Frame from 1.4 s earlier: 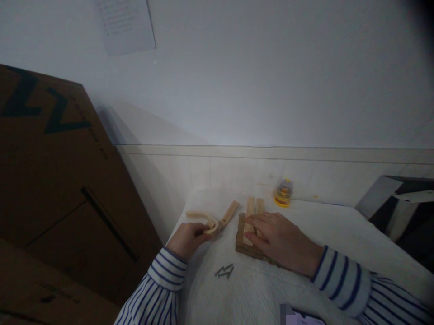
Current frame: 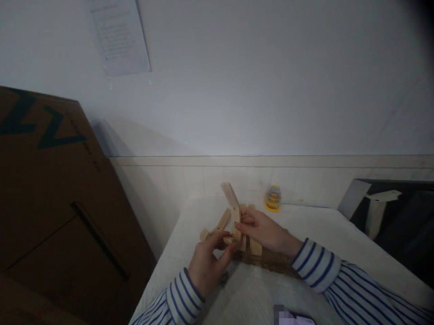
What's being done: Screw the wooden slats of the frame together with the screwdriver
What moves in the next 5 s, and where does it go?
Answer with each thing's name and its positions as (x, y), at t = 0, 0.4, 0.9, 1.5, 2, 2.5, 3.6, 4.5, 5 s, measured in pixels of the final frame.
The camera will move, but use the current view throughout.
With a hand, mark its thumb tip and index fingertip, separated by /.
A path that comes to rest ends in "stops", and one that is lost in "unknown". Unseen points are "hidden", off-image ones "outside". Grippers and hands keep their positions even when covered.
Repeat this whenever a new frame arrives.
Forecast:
curved wooden hook slat: (235, 213) (259, 211) (275, 219) (282, 244) (271, 237) (264, 231) (265, 231) (267, 231) (270, 233)
brown board with two wooden hooks attached: (261, 251) (269, 249) (273, 248) (264, 252) (263, 246) (264, 248) stops
left hand: (233, 246)/(233, 236) (241, 252)/(233, 230) (246, 244)/(246, 236) (241, 236)/(239, 219) (255, 261)/(247, 236) (244, 242)/(245, 232) (243, 240)/(243, 231) (231, 219)/(232, 211) (241, 213)/(241, 208)
right hand: (235, 223)/(232, 218) (257, 200)/(255, 203) (276, 211)/(270, 213) (286, 231)/(282, 232) (275, 228)/(273, 229) (275, 225)/(275, 228) (277, 223)/(277, 224) (292, 241)/(294, 233) (262, 287)/(271, 254)

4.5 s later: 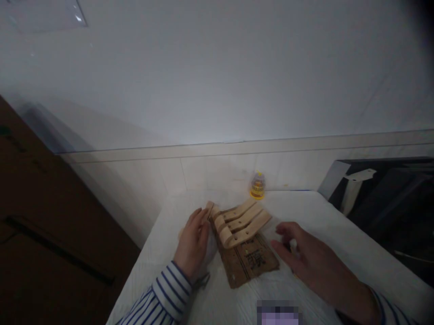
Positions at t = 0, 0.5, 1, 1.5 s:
left hand: (207, 222)/(209, 211) (219, 212)/(220, 206) (216, 230)/(216, 221) (215, 250)/(216, 247)
right hand: (274, 242)/(275, 230) (241, 298)/(251, 256) (267, 292)/(258, 253) (279, 278)/(261, 248)

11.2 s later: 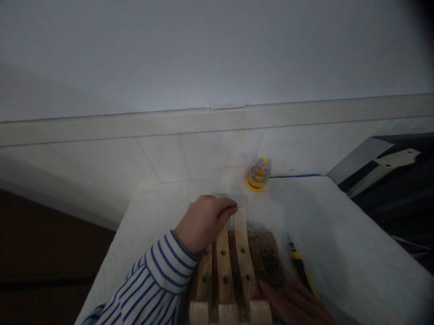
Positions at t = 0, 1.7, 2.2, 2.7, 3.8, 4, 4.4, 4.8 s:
left hand: (235, 209)/(237, 209) (236, 209)/(238, 209) (236, 209)/(238, 208) (233, 203)/(235, 191) outside outside outside outside

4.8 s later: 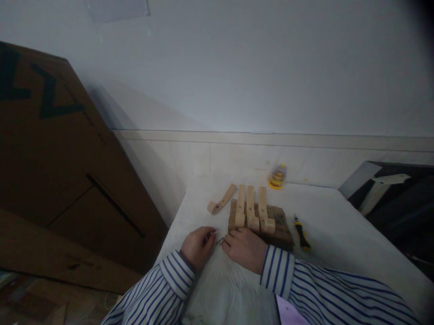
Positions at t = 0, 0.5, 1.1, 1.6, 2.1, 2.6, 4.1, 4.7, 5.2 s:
small dark metal screw: hidden hidden (231, 236) (271, 213) (273, 202) (267, 199) (263, 208) stops
left hand: (214, 234)/(217, 233) (215, 235)/(217, 233) (218, 235)/(218, 233) (222, 234)/(223, 230) (241, 189)/(241, 187) (259, 181)/(261, 178) (265, 189)/(265, 183) stops
right hand: (227, 247)/(227, 248) (224, 248)/(225, 248) (252, 238)/(245, 238) (283, 218)/(275, 217) (282, 202)/(276, 201) (271, 197)/(267, 196) (267, 201)/(262, 202) stops

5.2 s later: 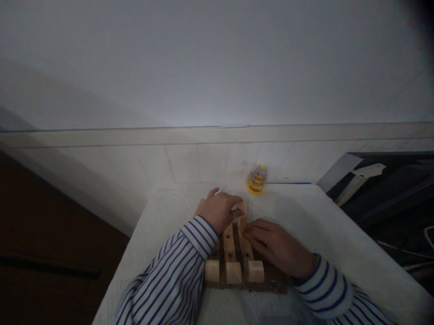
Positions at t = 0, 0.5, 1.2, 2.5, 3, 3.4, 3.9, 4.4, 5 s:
yellow and black screwdriver: (312, 284) (312, 284) (312, 284) (312, 284) (312, 284) (312, 284) (312, 279) (314, 285) (372, 288)
left hand: (243, 214)/(242, 202) (243, 213)/(243, 202) (245, 213)/(243, 200) (226, 295)/(219, 266) outside/(206, 283) (216, 322)/(208, 305) outside/(210, 302) (206, 323)/(199, 279) (229, 309)/(220, 264)
right hand: (248, 238)/(242, 242) (249, 238)/(242, 236) (257, 233)/(251, 231) (316, 297)/(323, 293) (321, 307)/(324, 299) (318, 301)/(323, 303) (318, 299)/(320, 302) (324, 304)/(325, 310) (398, 305)/(385, 285)

